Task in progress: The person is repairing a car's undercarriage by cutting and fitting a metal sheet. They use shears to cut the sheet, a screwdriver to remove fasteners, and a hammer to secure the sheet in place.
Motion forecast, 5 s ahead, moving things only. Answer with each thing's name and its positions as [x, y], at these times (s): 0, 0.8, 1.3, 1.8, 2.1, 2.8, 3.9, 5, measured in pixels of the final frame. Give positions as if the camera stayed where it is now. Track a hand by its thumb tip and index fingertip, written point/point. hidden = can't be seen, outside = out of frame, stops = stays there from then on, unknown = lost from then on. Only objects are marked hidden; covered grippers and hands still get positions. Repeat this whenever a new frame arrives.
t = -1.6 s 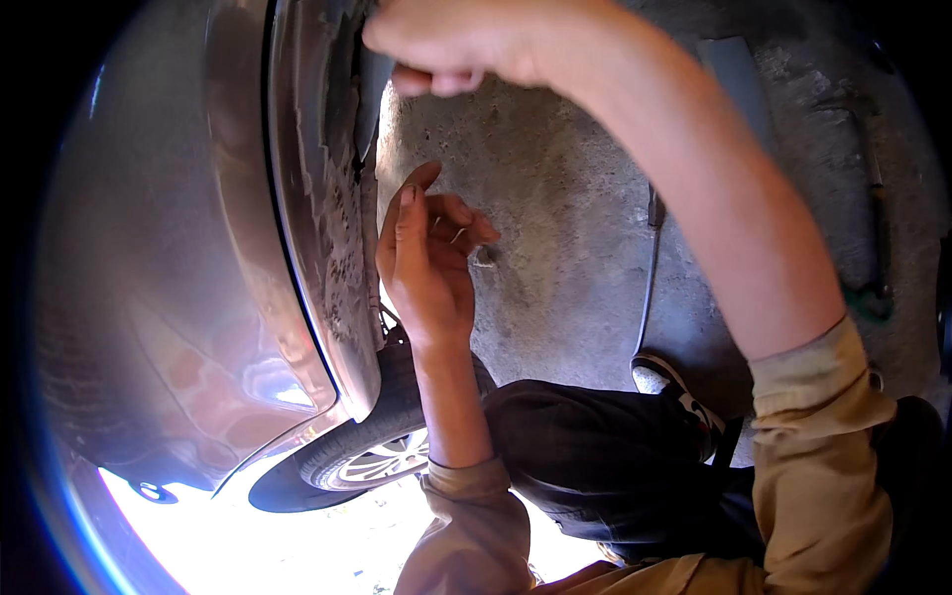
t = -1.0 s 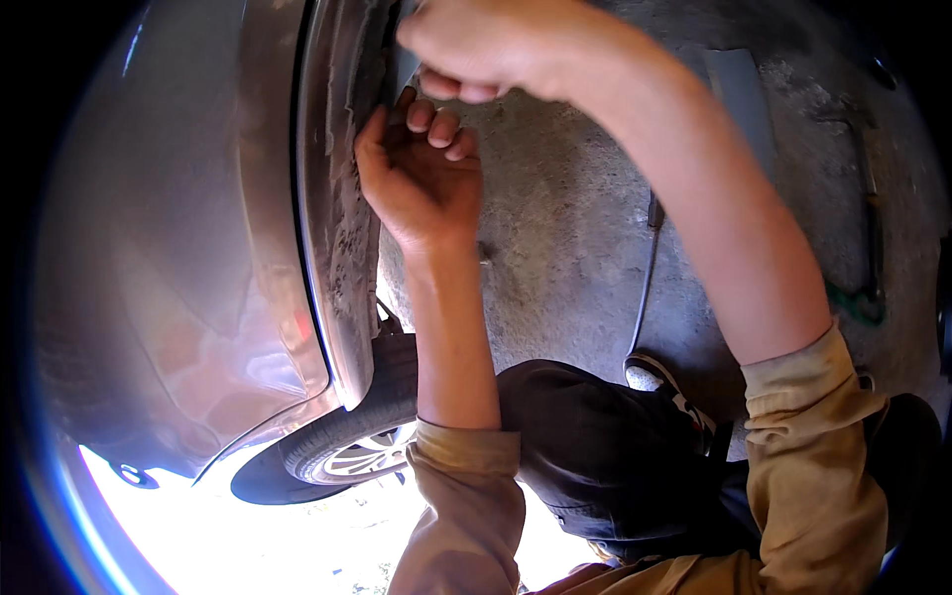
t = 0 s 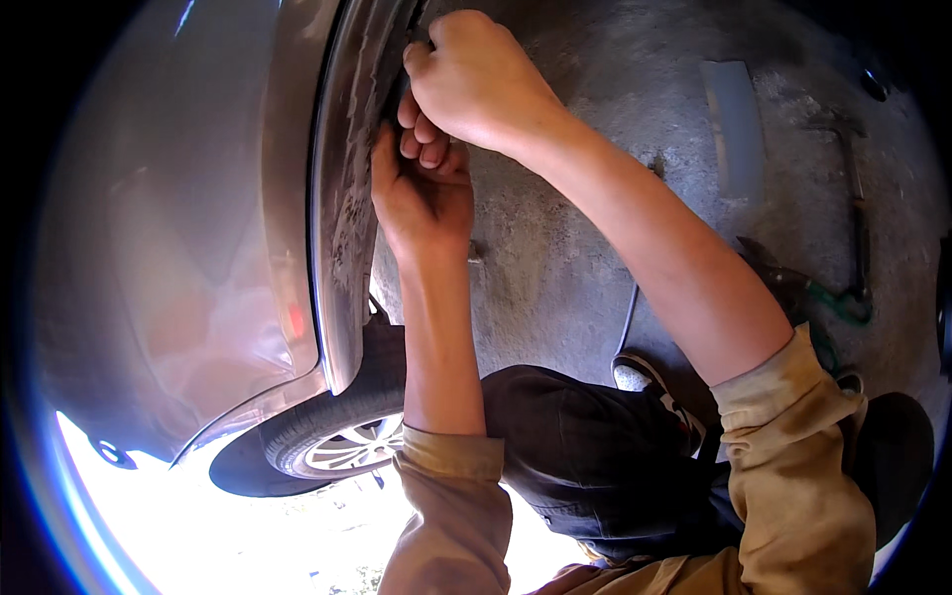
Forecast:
steel hammer with black grip: [858, 201] [858, 201] hidden hidden hidden hidden [860, 190] [406, 296]
small gray sheet metal patch: [399, 89] [408, 90] [351, 116] [340, 113] [373, 84] [382, 101] [394, 62] [403, 73]
left hand: [389, 123]/[401, 125] [368, 145]/[401, 124] [344, 134]/[317, 134] [344, 98]/[325, 65] [413, 82]/outside [421, 82]/[406, 23] [399, 64]/[418, 19] [397, 77]/[390, 23]
right hand: [413, 56]/[426, 88] [431, 56]/[428, 82] [361, 170]/[379, 189] [359, 194]/[368, 184] [360, 198]/[369, 192] [397, 198]/[405, 206] [837, 183]/[857, 179] [439, 236]/[451, 241]

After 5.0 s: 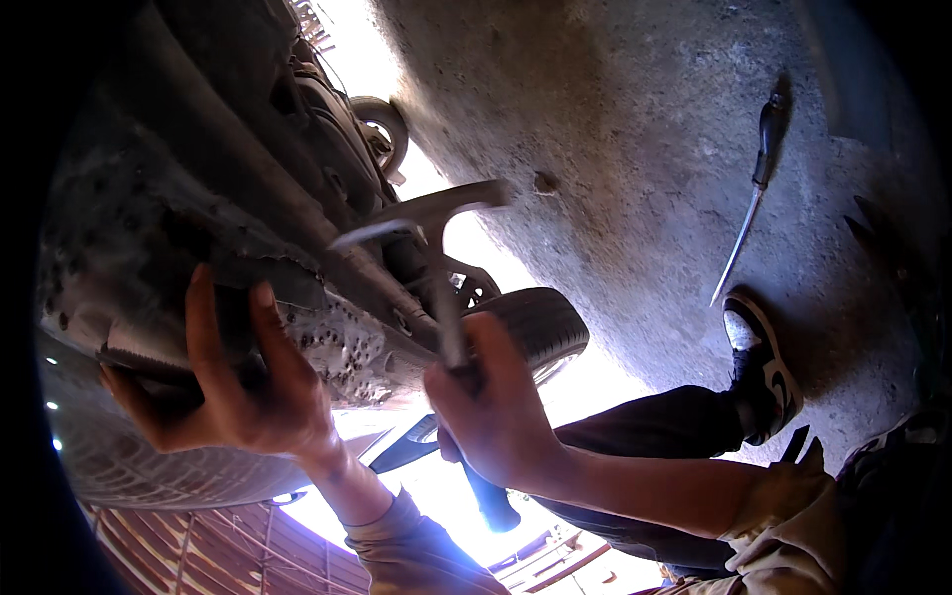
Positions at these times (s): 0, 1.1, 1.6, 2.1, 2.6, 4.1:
steel hammer with black grip: [454, 350] [446, 360] [453, 368] [441, 359] [438, 359] [398, 330]
small gray sheet metal patch: [260, 283] [253, 283] [253, 288] [253, 281] [247, 287] [301, 254]
left hand: [262, 286]/[195, 273] [263, 281]/[195, 267] [270, 284]/[193, 267] [265, 283]/[199, 269] [265, 284]/[194, 265] [318, 285]/[316, 277]
right hand: [430, 369]/[448, 356] [416, 381]/[433, 370] [432, 378]/[448, 370] [420, 378]/[432, 373] [416, 375]/[433, 366] [398, 389]/[421, 370]

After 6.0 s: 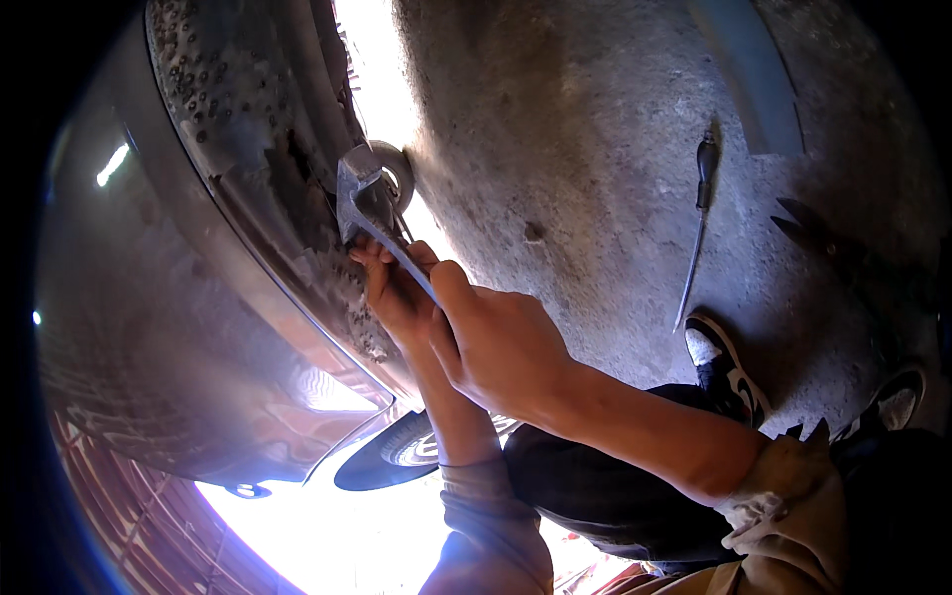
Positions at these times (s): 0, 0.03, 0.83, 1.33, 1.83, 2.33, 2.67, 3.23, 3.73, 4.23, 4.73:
steel hammer with black grip: [425, 286] [424, 288] [566, 192] hidden hidden hidden hidden hidden hidden hidden hidden
large gray sheet metal panel: [756, 74] [756, 74] [756, 74] [756, 74] [750, 59] [750, 68] [678, 89] [337, 253] [300, 249] [289, 254] [276, 275]
left hand: [357, 256]/[369, 250] [356, 256]/[371, 250] [355, 269]/[383, 240] [352, 261]/[360, 241] [359, 245]/[365, 237] [358, 254]/[359, 247] [442, 256]/[457, 238] [365, 249]/[333, 244] [301, 235]/[288, 250] [237, 212]/[224, 224] [261, 191]/[261, 163]
right hand: [436, 319]/[454, 303] [435, 319]/[453, 304] [530, 199]/[548, 194] unknown

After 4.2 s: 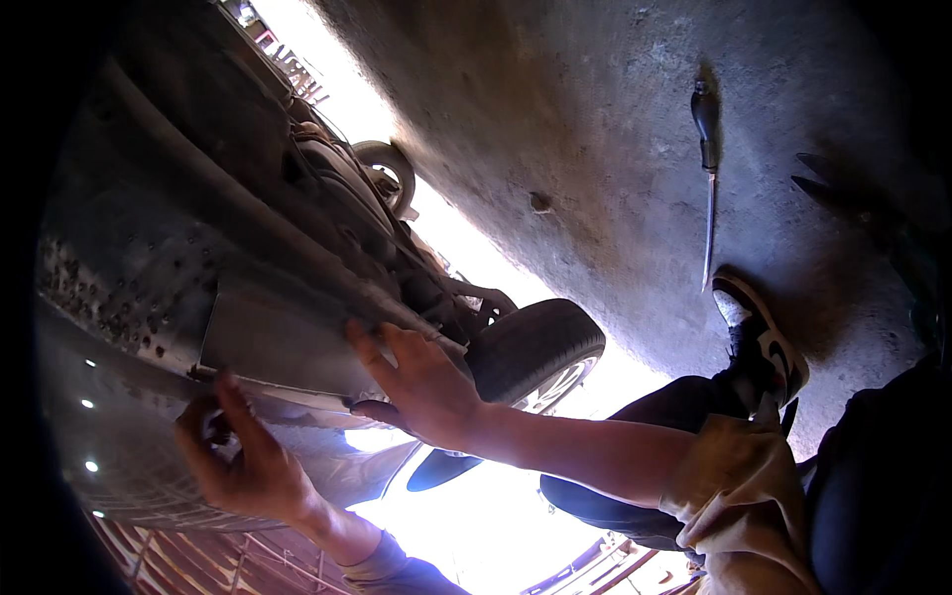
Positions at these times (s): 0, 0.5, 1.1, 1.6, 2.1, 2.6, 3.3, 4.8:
large gray sheet metal panel: [295, 342] [293, 360] [271, 371] [274, 391] [271, 382] [285, 390] [313, 355] [295, 333]
left hand: [227, 376]/[223, 382] [237, 342]/[224, 317] [224, 361]/[203, 337] [230, 373]/[205, 345] [231, 370]/[206, 339] [241, 370]/[213, 338] [267, 358]/[232, 307] [264, 358]/[216, 323]
right hand: [357, 405]/[352, 324] [364, 411]/[342, 342] [365, 407]/[361, 339] [367, 421]/[354, 381] [360, 413]/[354, 345] [375, 404]/[361, 347] [391, 393]/[372, 344] [389, 406]/[378, 339]

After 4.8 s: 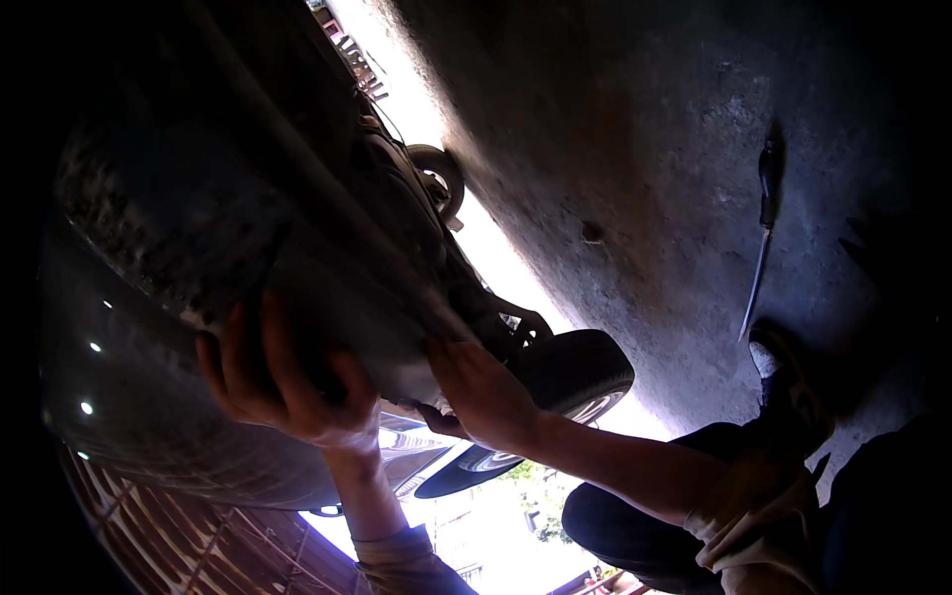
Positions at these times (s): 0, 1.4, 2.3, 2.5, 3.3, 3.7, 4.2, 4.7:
large gray sheet metal panel: [345, 320] [348, 344] [348, 331] [346, 333] [343, 332] [332, 307] [373, 295] [372, 273]
left hand: [325, 341]/[274, 293] [319, 310]/[261, 288] [301, 302]/[261, 285] [300, 299]/[254, 287] [318, 302]/[260, 290] [321, 287]/[241, 281] [507, 403]/[494, 386] [420, 334]/[420, 296]
right hand: [427, 409]/[430, 341] [418, 421]/[424, 353] [410, 406]/[428, 337] [413, 406]/[432, 343] [390, 405]/[429, 353] [405, 379]/[445, 379] [391, 356]/[454, 349] [405, 334]/[420, 281]

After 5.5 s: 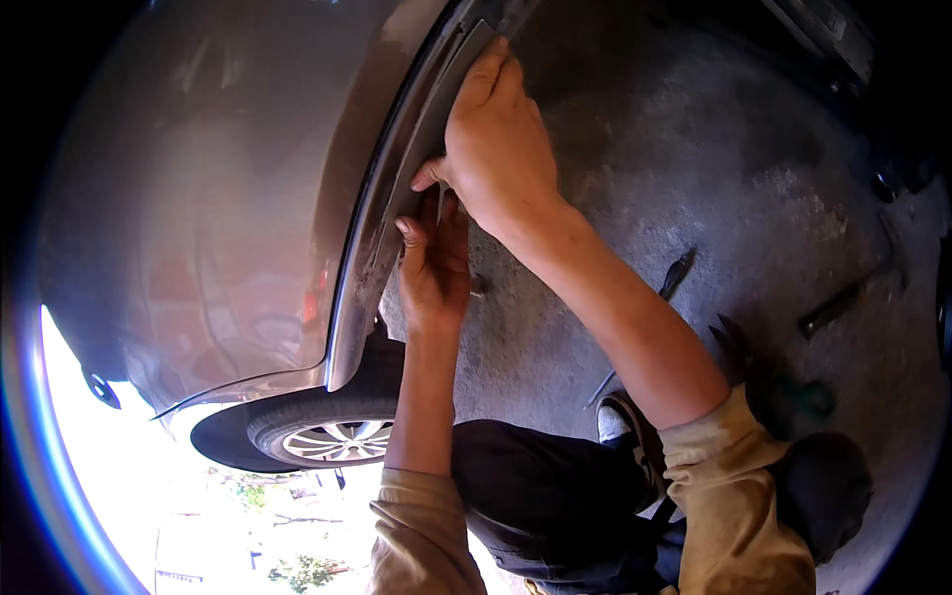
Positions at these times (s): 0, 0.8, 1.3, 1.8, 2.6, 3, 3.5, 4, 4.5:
large gray sheet metal panel: [437, 126] [426, 131] [402, 136] [382, 118] [380, 124] [431, 121] [428, 116] [400, 112] [369, 109]
left hand: [399, 219]/[426, 183] [400, 234]/[420, 194] [354, 261]/[394, 230] [329, 257]/[380, 234] [317, 269]/[387, 237] [433, 189]/[364, 119] [413, 195]/[424, 88] [403, 196]/[402, 85] [396, 203]/[379, 100]
right hand: [427, 170]/[496, 46] [419, 156]/[510, 39] [414, 155]/[497, 48] [417, 115]/[481, 47] [423, 128]/[473, 50] [415, 153]/[475, 50] [412, 150]/[479, 54] [417, 218]/[403, 238] [404, 200]/[391, 226]

